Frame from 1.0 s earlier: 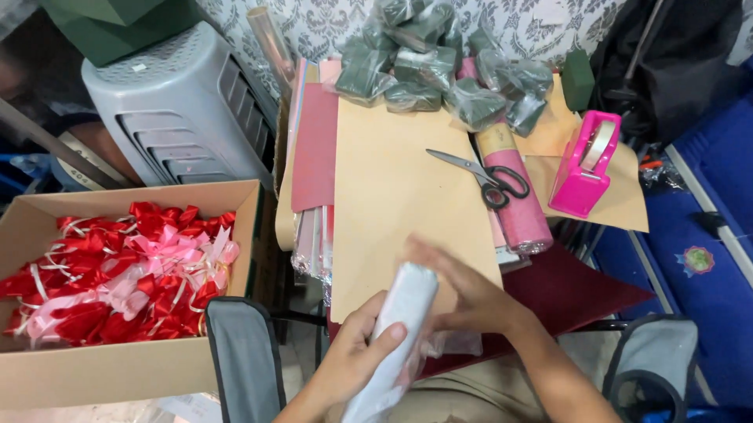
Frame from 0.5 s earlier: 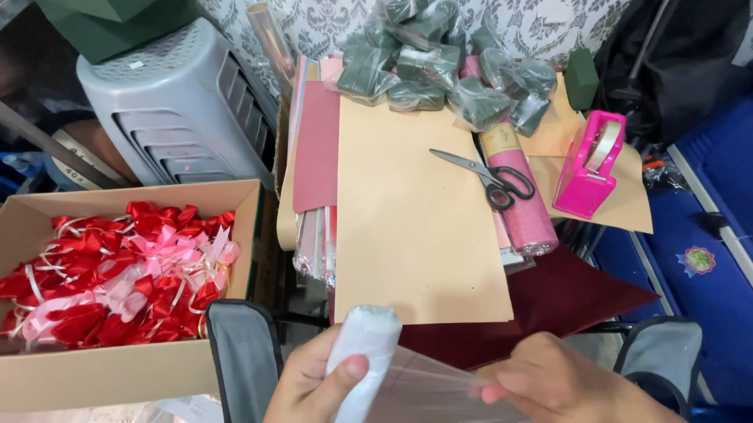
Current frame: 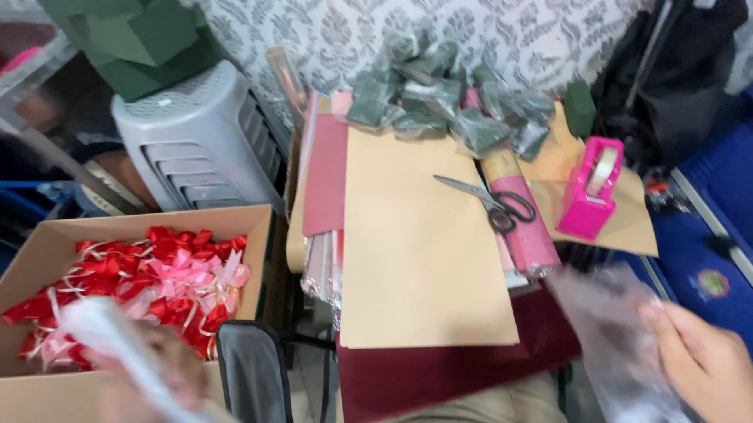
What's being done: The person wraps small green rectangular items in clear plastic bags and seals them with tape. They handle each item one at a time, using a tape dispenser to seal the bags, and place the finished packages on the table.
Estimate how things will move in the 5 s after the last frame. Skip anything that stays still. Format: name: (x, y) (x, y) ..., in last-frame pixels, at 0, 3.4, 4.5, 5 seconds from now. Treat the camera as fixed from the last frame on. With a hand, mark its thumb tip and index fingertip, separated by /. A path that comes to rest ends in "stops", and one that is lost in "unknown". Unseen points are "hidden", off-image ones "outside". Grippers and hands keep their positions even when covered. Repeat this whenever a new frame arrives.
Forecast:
clear plastic bag: (612, 341) (376, 290) (395, 299) (392, 320)
left hand: (117, 358)/(160, 340) (373, 324)/(341, 254) (355, 304)/(312, 257) (339, 301)/(321, 261)
right hand: (645, 313)/(626, 306) (541, 365)/(544, 283) (509, 305)/(524, 272) (463, 314)/(461, 311)

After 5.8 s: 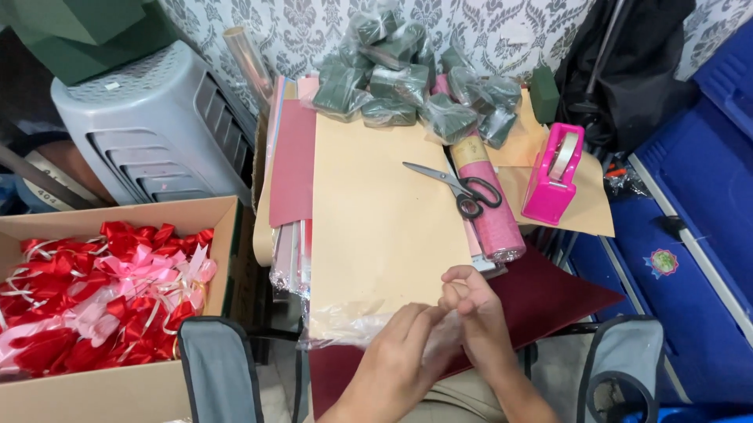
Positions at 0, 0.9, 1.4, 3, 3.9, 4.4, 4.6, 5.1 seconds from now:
clear plastic bag: (367, 328) (407, 314) (419, 326) hidden (398, 184) (443, 194) (437, 208) (435, 211)
green foam block: (544, 94) (544, 94) (544, 94) (542, 81) (398, 194) (424, 185) (422, 198) (424, 196)
left hand: (446, 348)/(441, 316) (411, 322)/(411, 310) (416, 327)/(411, 327) unknown
right hand: (467, 306)/(446, 281) (416, 338)/(411, 317) (435, 322)/(429, 314) (537, 104)/(577, 84) (438, 222)/(455, 192) (436, 239)/(455, 196) (449, 204)/(443, 203) (452, 197)/(438, 195)

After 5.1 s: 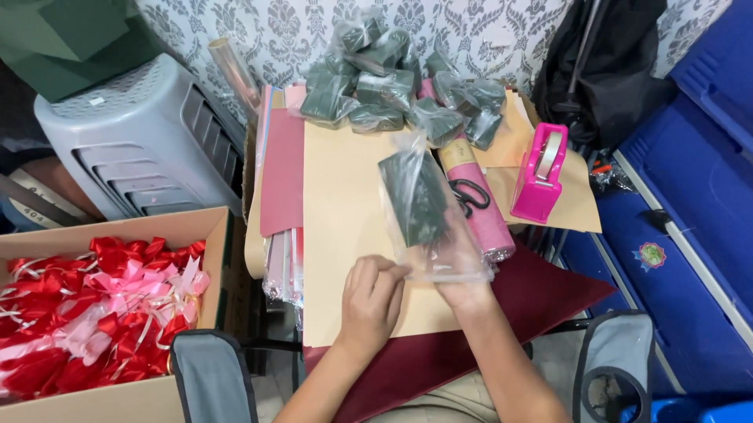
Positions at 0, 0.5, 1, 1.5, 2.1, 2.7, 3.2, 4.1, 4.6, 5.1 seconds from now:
clear plastic bag: (426, 211) (401, 227) (399, 231) (365, 220) (289, 212) (293, 207) (363, 223) (406, 219) (415, 208) (419, 238)
green foam block: (413, 197) (383, 220) (385, 223) (330, 213) (258, 216) (259, 202) (333, 210) (391, 207) (399, 192) (412, 217)
left hand: (403, 273)/(408, 272) (373, 205)/(333, 170) (386, 259)/(361, 211) (338, 205)/(338, 201) (257, 206)/(261, 197) (264, 197)/(269, 188) (347, 210)/(334, 192) (409, 224)/(385, 176) (424, 230)/(398, 207) (416, 271)/(414, 271)
right hand: (442, 197)/(428, 196) (442, 200)/(432, 197) (429, 213)/(425, 209) (473, 215)/(468, 211) (563, 282)/(557, 261) (437, 407)/(412, 387) (466, 317)/(450, 298) (487, 205)/(421, 205) (408, 190)/(409, 190) (447, 249)/(457, 193)

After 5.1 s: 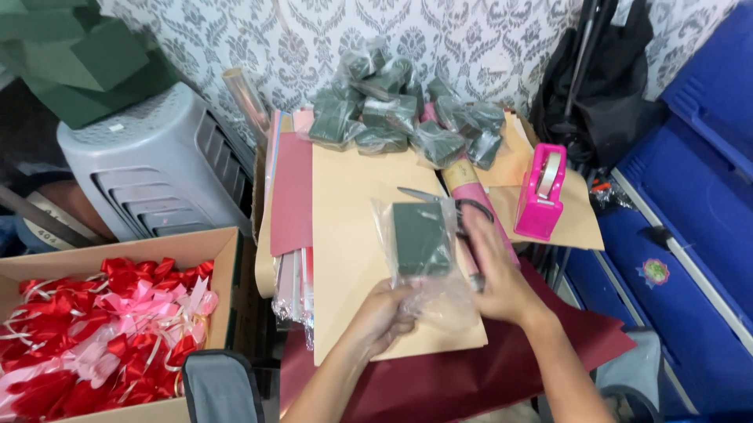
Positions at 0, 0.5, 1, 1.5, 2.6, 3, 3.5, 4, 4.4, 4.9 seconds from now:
clear plastic bag: (426, 258) (454, 286) (453, 273) (463, 285) (473, 302) (443, 303) (429, 310) (414, 267) (449, 265) (476, 255)
green foam block: (421, 239) (429, 264) (417, 280) (427, 298) (453, 311) (426, 312) (417, 318) (414, 270) (449, 269) (478, 258)
left hand: (424, 292)/(422, 291) (465, 331)/(450, 331) (410, 306)/(404, 242) (418, 311)/(417, 260) (428, 365)/(422, 330) (427, 356)/(442, 340) (414, 335)/(401, 302) (399, 278)/(389, 257) (453, 273)/(432, 245) (475, 255)/(453, 240)
right hand: (455, 270)/(463, 214) (445, 298)/(430, 276) (546, 250)/(519, 239) (449, 271)/(429, 266) (488, 275)/(471, 276) (456, 284)/(442, 273) (457, 273)/(438, 275) (418, 297)/(410, 277) (477, 303)/(476, 272) (488, 270)/(512, 257)

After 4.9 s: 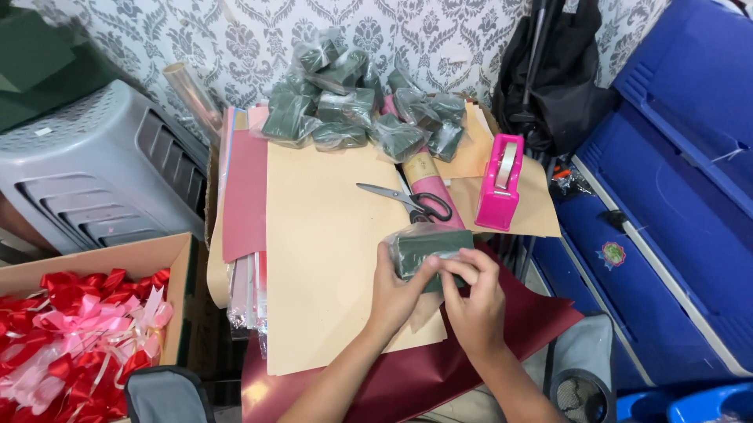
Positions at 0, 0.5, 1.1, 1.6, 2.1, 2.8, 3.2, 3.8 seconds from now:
clear plastic bag: (431, 255) (459, 258) (466, 260) (462, 262) (465, 261) (489, 253) (502, 241) (499, 237)
green foam block: (433, 258) (461, 256) (467, 258) (465, 259) (466, 259) (490, 250) (504, 238) (501, 234)
strip of clear tape: hidden hidden hidden hidden (503, 182) (534, 270) (503, 276) (504, 256)
left hand: (428, 256)/(408, 241) (464, 241)/(432, 218) (471, 244)/(439, 222) (467, 245)/(440, 224) (471, 244)/(441, 224) (491, 234)/(460, 215) (493, 217)/(468, 198) (499, 212)/(480, 212)
right hand: (442, 270)/(465, 256) (508, 178)/(531, 193) (501, 180)/(510, 177) (506, 161)/(507, 183) (506, 169)/(508, 184) (527, 225)/(523, 235) (500, 302)/(495, 296) (507, 248)/(517, 260)

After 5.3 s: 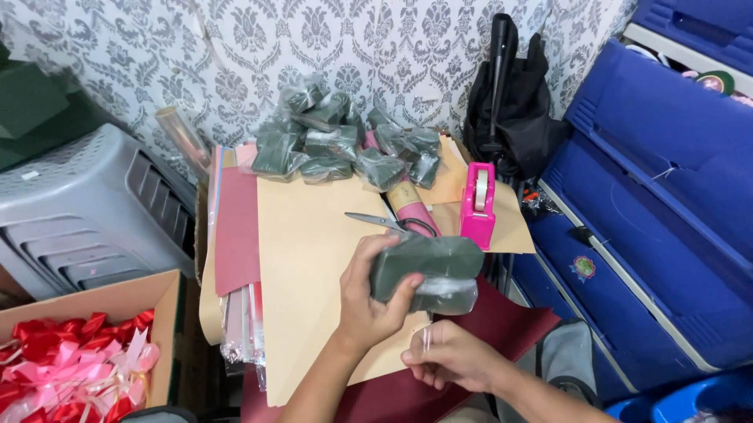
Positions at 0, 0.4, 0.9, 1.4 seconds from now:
clear plastic bag: (426, 274) (412, 264) (386, 256) (371, 287)
green foam block: (426, 275) (412, 264) (386, 256) (371, 288)
strip of clear tape: (427, 329) (432, 298) hidden hidden
left hand: (415, 274)/(394, 242) (402, 266)/(378, 230) (383, 255)/(354, 222) (378, 291)/(350, 247)
right hand: (401, 352)/(416, 365) (410, 358)/(428, 322) (437, 330)/(435, 326) (396, 264)/(392, 253)

